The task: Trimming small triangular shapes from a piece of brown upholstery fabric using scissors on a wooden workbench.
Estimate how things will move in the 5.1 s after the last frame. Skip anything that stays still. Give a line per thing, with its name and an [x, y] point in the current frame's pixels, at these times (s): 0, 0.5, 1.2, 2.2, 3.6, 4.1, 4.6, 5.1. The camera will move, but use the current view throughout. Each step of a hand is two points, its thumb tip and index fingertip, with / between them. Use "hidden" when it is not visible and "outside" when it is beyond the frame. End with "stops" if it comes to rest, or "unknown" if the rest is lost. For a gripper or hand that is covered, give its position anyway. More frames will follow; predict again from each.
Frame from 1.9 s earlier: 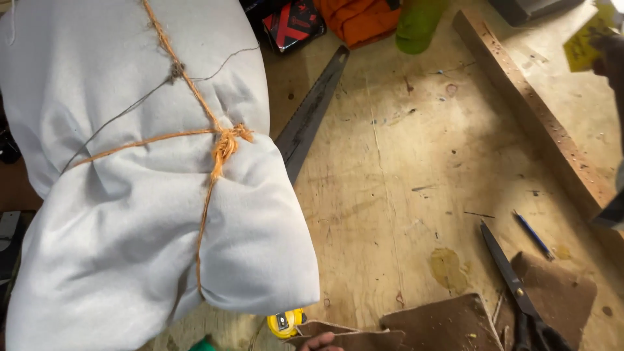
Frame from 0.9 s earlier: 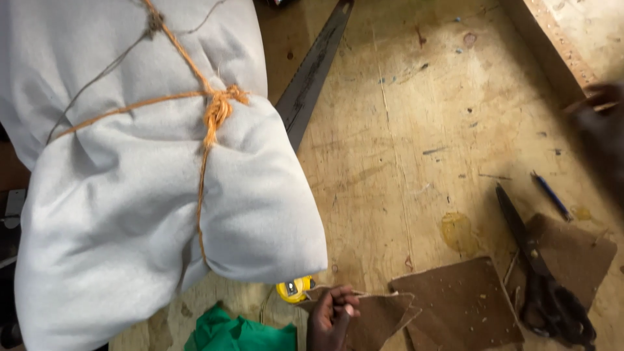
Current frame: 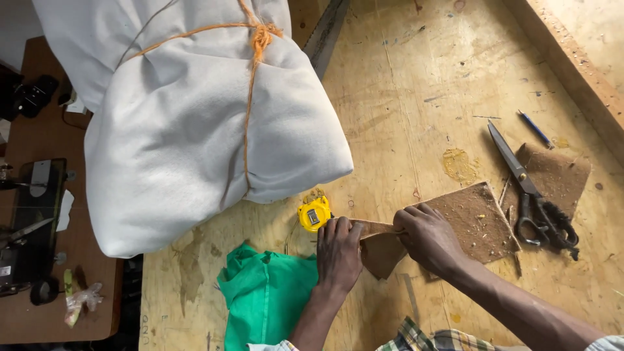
triangular brown fabric piece: [375, 232] [380, 266] [386, 257] [389, 281] [381, 243] [379, 253] [383, 252] [386, 252]
left hand: [355, 243]/[360, 234] [345, 256]/[352, 251] [335, 235]/[339, 236] [326, 252]/[336, 259] [382, 269]/[372, 263] [357, 235]/[347, 225] [355, 223]/[349, 223] [364, 217]/[368, 224]
right hand: [399, 237]/[403, 233] [419, 275]/[430, 278] [434, 269]/[427, 270] [449, 290]/[452, 302] [411, 239]/[401, 226] [369, 226]/[361, 213] [361, 223]/[355, 208] [354, 216]/[350, 213]

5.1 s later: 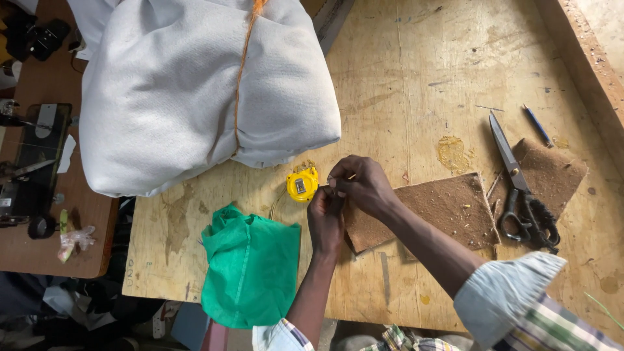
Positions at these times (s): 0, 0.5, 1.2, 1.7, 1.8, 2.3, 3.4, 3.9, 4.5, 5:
large black-handled scissors: [518, 180] [518, 180] [517, 179] [518, 195] [506, 198] [462, 247] [425, 244] [415, 221] [468, 119] [484, 121]
triangular brown fabric piece: [359, 224] [357, 213] [366, 201] [374, 208] [375, 210] [388, 223] [373, 229] [368, 209] [382, 154] [389, 137]
left hand: [343, 188]/[346, 195] [369, 172]/[372, 180] [393, 170]/[394, 173] [395, 176]/[393, 178] [394, 175]/[394, 172] [400, 183]/[399, 184] [384, 196]/[383, 202] [380, 170]/[375, 180] [386, 110]/[383, 118] [385, 84]/[383, 94]
right hand: [333, 185]/[330, 182] [430, 170]/[433, 157] [512, 224]/[534, 200] [541, 227]/[529, 180] [535, 242]/[522, 190] [488, 303]/[465, 238] [438, 287]/[424, 237] [430, 254]/[416, 220] [476, 158]/[480, 126] [469, 149]/[478, 126]

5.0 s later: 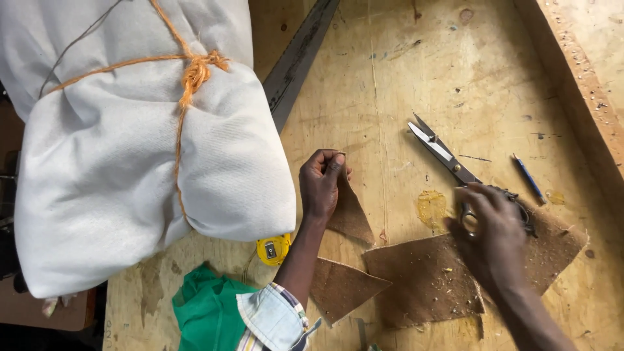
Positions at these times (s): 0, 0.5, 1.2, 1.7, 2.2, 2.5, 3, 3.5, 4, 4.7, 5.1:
large black-handled scissors: [464, 175] [464, 175] [464, 175] [464, 175] [464, 175] [464, 175] [464, 175] [462, 174] [458, 242] [442, 260] [448, 266]
triangular brown fabric piece: [351, 213] [354, 208] [360, 198] [362, 197] [363, 205] [372, 187] [371, 186] [374, 187] [375, 183] stops
left hand: [344, 153]/[344, 160] [331, 160]/[334, 163] [324, 174]/[311, 170] [360, 235]/[344, 218] [391, 232]/[398, 233] [404, 203]/[402, 211] [407, 202]/[400, 207] [401, 199]/[397, 206] [407, 188]/[404, 189] stops
right hand: [442, 221]/[452, 192] [379, 230]/[381, 226] [406, 201]/[402, 193] [416, 201]/[413, 194] [407, 212]/[410, 210] [413, 210]/[414, 208] [465, 222]/[480, 202] [473, 231]/[488, 206] [449, 284]/[449, 274] [424, 290]/[428, 287] [427, 288]/[432, 288]

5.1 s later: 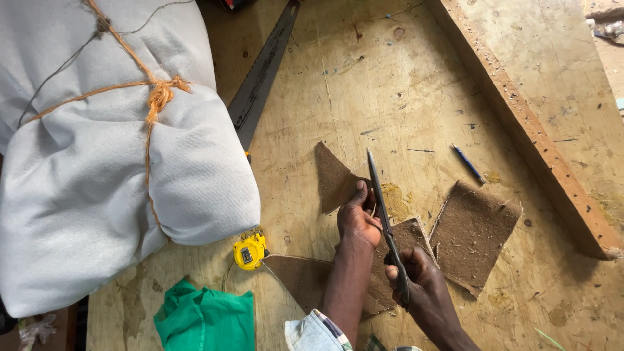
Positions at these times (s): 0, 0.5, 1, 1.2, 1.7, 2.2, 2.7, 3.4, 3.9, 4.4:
large black-handled scissors: [388, 234] [423, 189] [404, 189] [370, 182] stops
triangular brown fabric piece: [335, 180] [336, 197] [333, 215] [336, 220] [337, 241] [339, 243] [341, 243] [332, 203] [347, 183] [350, 178]
left hand: [363, 182]/[363, 187] [358, 227]/[347, 227] [339, 259]/[334, 243] [334, 272]/[333, 252] [323, 283]/[326, 267] [323, 284]/[319, 269] [317, 273]/[336, 257] [302, 205]/[309, 202] [325, 154]/[326, 148] [345, 185]/[331, 172]
right hand: [386, 266]/[392, 267] [418, 223]/[435, 216] [428, 213]/[436, 232] [361, 207]/[354, 189] [315, 222]/[316, 215] [330, 226]/[328, 223] [343, 219]/[326, 199] [373, 201]/[372, 197] [371, 173]/[373, 166] [375, 168]/[379, 164]

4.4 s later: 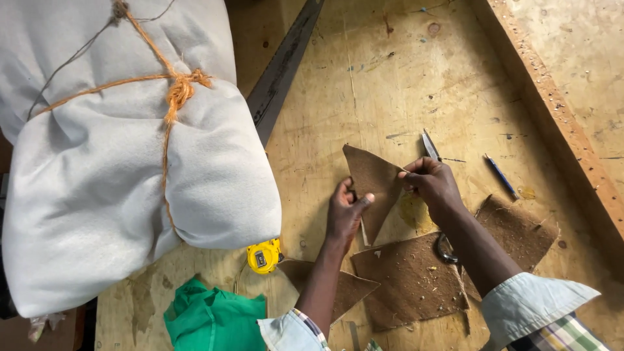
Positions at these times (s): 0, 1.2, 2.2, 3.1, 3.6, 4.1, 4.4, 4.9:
large black-handled scissors: [435, 159] [456, 217] [415, 229] [411, 231] [403, 232] [403, 229] [409, 227] [451, 186]
triangular brown fabric piece: [373, 187] [358, 177] [362, 178] [361, 178] [356, 181] stops
left hand: [369, 196]/[353, 180] [350, 197]/[353, 188] [355, 198]/[358, 187] stops
right hand: [401, 178]/[405, 173] [463, 250]/[459, 203] [417, 264]/[414, 226] [415, 268]/[415, 233] [404, 256]/[405, 224] [405, 254]/[406, 223] [404, 255]/[413, 219] [451, 230]/[467, 195]

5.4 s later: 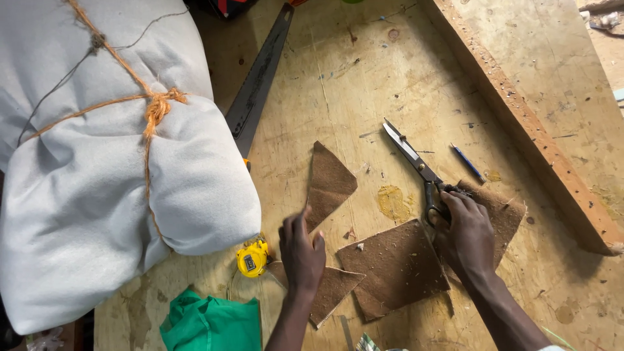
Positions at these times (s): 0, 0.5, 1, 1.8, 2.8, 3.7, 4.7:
large black-handled scissors: [427, 174] [427, 175] [427, 175] [427, 175] [451, 240] [439, 345] [437, 342]
rectangular brown fabric piece with crumbs: [393, 269] [393, 269] [395, 269] [376, 240] [380, 239] [387, 249] [387, 254]
left hand: [320, 235]/[312, 210] [352, 266]/[343, 254] [353, 276]/[355, 273] [348, 255]/[335, 251] [380, 259]/[386, 273] [399, 277]/[403, 286] [402, 287]/[404, 294]
right hand: [432, 215]/[442, 194] [436, 280]/[441, 256] [433, 256]/[433, 254] [468, 201]/[474, 180] [463, 286]/[457, 269] outside outside

